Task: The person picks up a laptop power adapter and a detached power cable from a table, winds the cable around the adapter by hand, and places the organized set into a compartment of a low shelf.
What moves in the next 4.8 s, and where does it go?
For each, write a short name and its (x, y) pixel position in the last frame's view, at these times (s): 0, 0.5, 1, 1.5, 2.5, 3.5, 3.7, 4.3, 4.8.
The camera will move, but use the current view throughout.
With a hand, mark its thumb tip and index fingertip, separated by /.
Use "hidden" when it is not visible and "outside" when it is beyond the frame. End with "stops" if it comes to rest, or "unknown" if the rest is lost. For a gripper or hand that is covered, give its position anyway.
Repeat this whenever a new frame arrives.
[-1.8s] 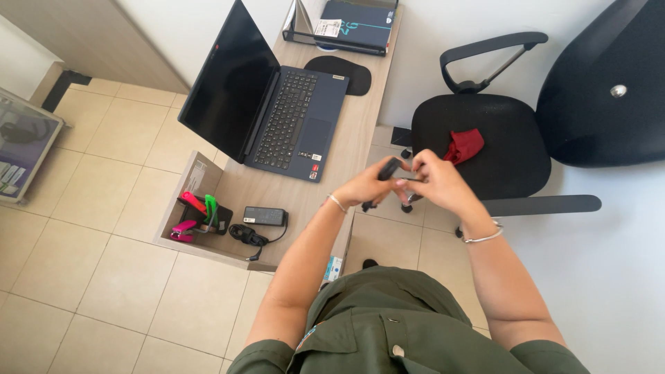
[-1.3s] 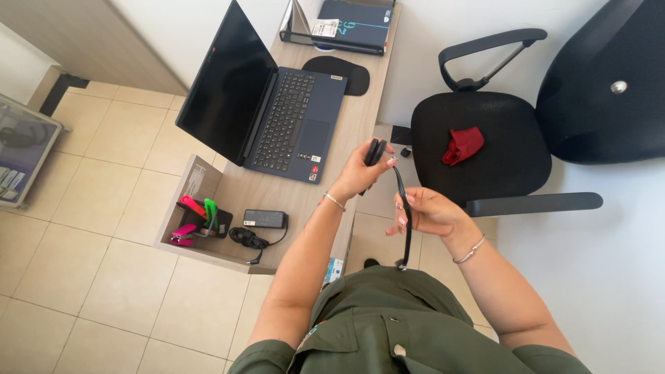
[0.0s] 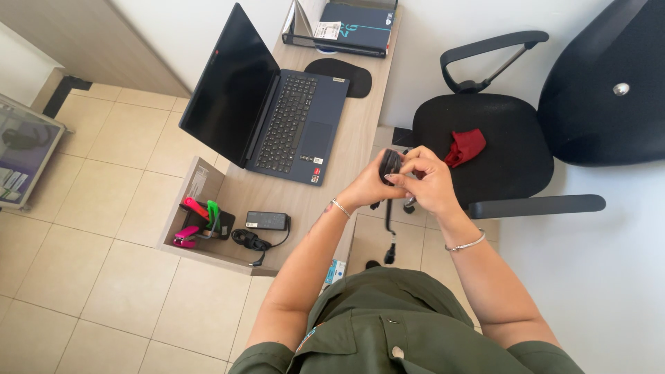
black coiled power cable: (390, 171) (388, 177) (383, 196) (349, 152) (382, 184) (374, 174) (365, 174) (367, 172) (354, 172)
left hand: (409, 196)/(405, 159) (396, 187)/(405, 179) (393, 174)/(399, 170) (360, 127)/(362, 139) (403, 181)/(397, 186) (388, 163)/(382, 170) (374, 153)/(372, 166) (384, 166)/(378, 169) (369, 159)/(373, 153)
right hand: (390, 176)/(399, 175) (379, 181)/(383, 156) (379, 171)/(378, 155) (371, 211)/(364, 214) (393, 187)/(412, 165) (403, 161)/(394, 163) (396, 165)/(391, 158) (384, 176)/(379, 164) (333, 212)/(358, 161)

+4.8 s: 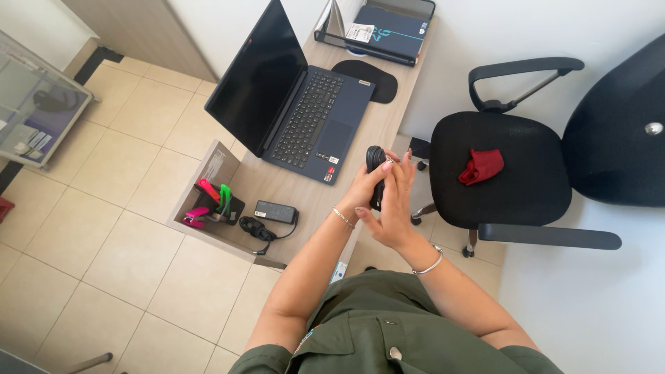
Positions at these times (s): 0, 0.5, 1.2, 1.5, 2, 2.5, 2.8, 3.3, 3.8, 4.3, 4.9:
black coiled power cable: (376, 172) (339, 175) (326, 180) (311, 181) (307, 210) (279, 218) (266, 222) (257, 222) (257, 221) (257, 214) (262, 211)
left hand: (392, 161)/(397, 156) (349, 168)/(341, 149) (328, 170)/(321, 155) (306, 165)/(299, 155) (316, 198)/(301, 191) (284, 208)/(273, 202) (270, 217)/(262, 204) (262, 212)/(254, 204) (263, 213)/(250, 197) (259, 200)/(249, 191) (245, 191)/(244, 185)
right hand: (352, 209)/(383, 162) (390, 197)/(402, 180) (367, 185)/(362, 172) (345, 206)/(347, 190) (322, 239)/(323, 213) (291, 242)/(282, 210) (284, 240)/(271, 220) (277, 229)/(267, 214) (278, 226)/(267, 210) (276, 222)/(264, 203) (299, 219)/(292, 189)

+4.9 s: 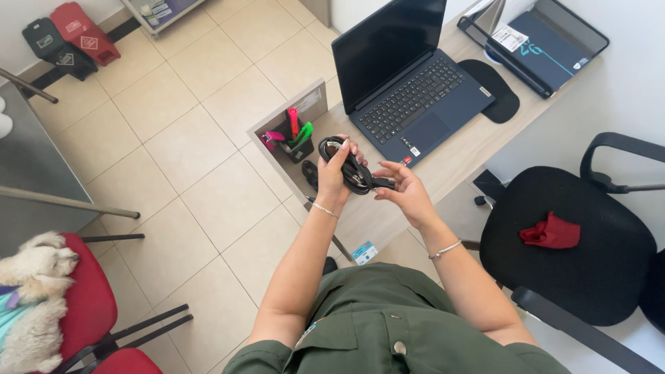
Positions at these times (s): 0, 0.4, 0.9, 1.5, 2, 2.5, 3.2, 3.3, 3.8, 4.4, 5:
black coiled power cable: (348, 168) (351, 169) (350, 168) (372, 180) (383, 191) (384, 195) (406, 189) (408, 187) (383, 169) (359, 167) (375, 179)
black power adapter with bundled cord: (312, 173) (312, 173) (312, 173) (312, 173) (312, 173) (312, 173) (312, 173) (312, 173) (335, 171) (337, 174) (345, 178)
left hand: (345, 143)/(345, 136) (353, 142)/(352, 140) (351, 140)/(349, 143) (391, 162)/(388, 155) (399, 180)/(399, 173) (404, 175)/(399, 175) (392, 204)/(385, 170) (379, 204)/(369, 168) (337, 180)/(315, 160) (333, 179)/(317, 187) (344, 182)/(333, 183)
right hand: (376, 192)/(382, 162) (388, 180)/(387, 165) (379, 185)/(377, 178) (369, 197)/(376, 172) (369, 212)/(373, 189) (373, 212)/(377, 195) (393, 204)/(396, 196) (396, 203)/(398, 194) (372, 184)/(377, 178) (354, 184)/(358, 178) (360, 191)/(365, 186)

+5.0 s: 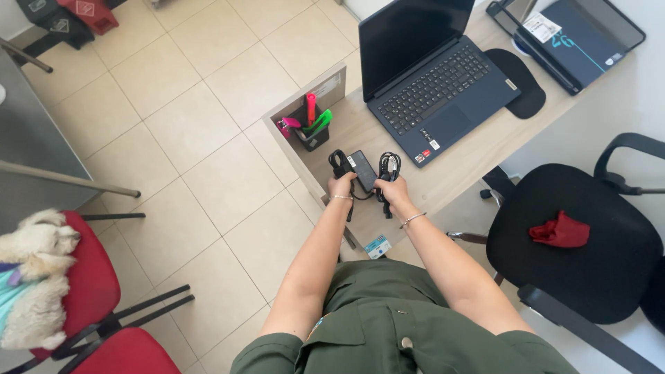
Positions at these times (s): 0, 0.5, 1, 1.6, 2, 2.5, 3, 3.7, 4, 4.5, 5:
black coiled power cable: (389, 172) (382, 180) (395, 184) (457, 185) (566, 169) (622, 121) (640, 51) outside (614, 14) (622, 10) (613, 16)
black power adapter with bundled cord: (359, 170) (361, 169) (374, 170) (424, 159) (542, 147) (617, 105) (591, 41) outside outside stops
left hand: (355, 173)/(342, 174) (371, 177)/(357, 165) (374, 176)/(366, 170) (427, 168)/(411, 161) (519, 148)/(494, 138) (572, 119)/(547, 107) (554, 72)/(533, 62) (609, 17)/(582, 15) (612, 16)/(583, 17) stops
right hand: (373, 184)/(378, 179) (369, 193)/(376, 188) (377, 192)/(387, 190) (428, 191)/(438, 184) (538, 182)/(550, 168) (598, 135)/(607, 120) (620, 67)/(628, 60) (624, 15)/(626, 14) (617, 23)/(625, 12) (625, 12)/(628, 7) (615, 17)/(623, 13)

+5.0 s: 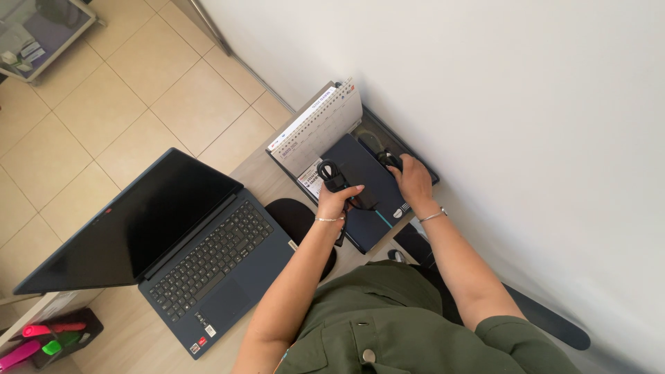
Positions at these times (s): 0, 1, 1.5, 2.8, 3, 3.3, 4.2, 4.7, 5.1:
black coiled power cable: (390, 161) (389, 158) (388, 150) (391, 145) (396, 149) (394, 147) (392, 144) (392, 148) (391, 149)
black power adapter with bundled cord: (348, 185) (350, 177) (355, 143) (359, 144) (366, 134) (368, 126) (364, 128) (365, 129) (354, 140)
left hand: (363, 187)/(342, 179) (364, 178)/(343, 171) (363, 140)/(343, 140) (369, 139)/(345, 140) (379, 132)/(353, 132) (379, 123)/(359, 122) (373, 122)/(353, 127) (376, 120)/(352, 125) (358, 137)/(342, 140)
right hand: (389, 165)/(403, 156) (390, 168)/(399, 147) (388, 158)/(399, 134) (400, 171)/(386, 159) (398, 171)/(385, 159) (398, 172)/(383, 157) (396, 170)/(382, 157) (398, 174)/(384, 161) (394, 172)/(395, 162)

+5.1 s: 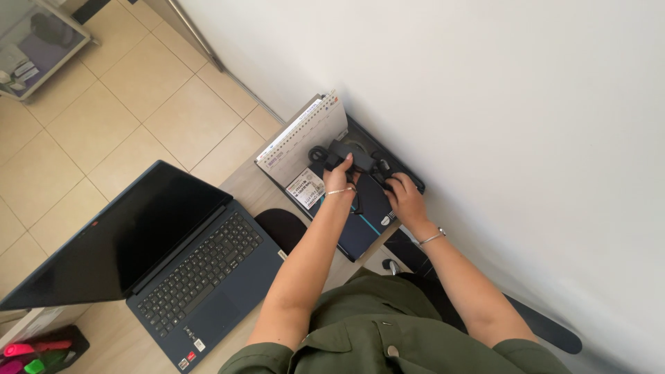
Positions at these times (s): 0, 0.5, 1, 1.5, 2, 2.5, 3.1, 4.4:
black coiled power cable: (382, 167) (382, 164) (375, 168) (382, 180) (395, 176) (299, 217) (166, 354) outside
black power adapter with bundled cord: (346, 158) (341, 174) (328, 184) (323, 190) (322, 183) (272, 214) (122, 367) outside
left hand: (350, 155)/(334, 157) (342, 171)/(329, 170) (332, 181)/(318, 179) (326, 188)/(314, 186) (324, 183)/(311, 180) (280, 220)/(263, 205) (121, 373)/(113, 351) outside
right hand: (386, 190)/(386, 180) (389, 180)/(384, 164) (378, 162)/(379, 163) (387, 177)/(389, 170) (401, 170)/(405, 165) (300, 202)/(308, 200) (149, 339)/(149, 332) outside

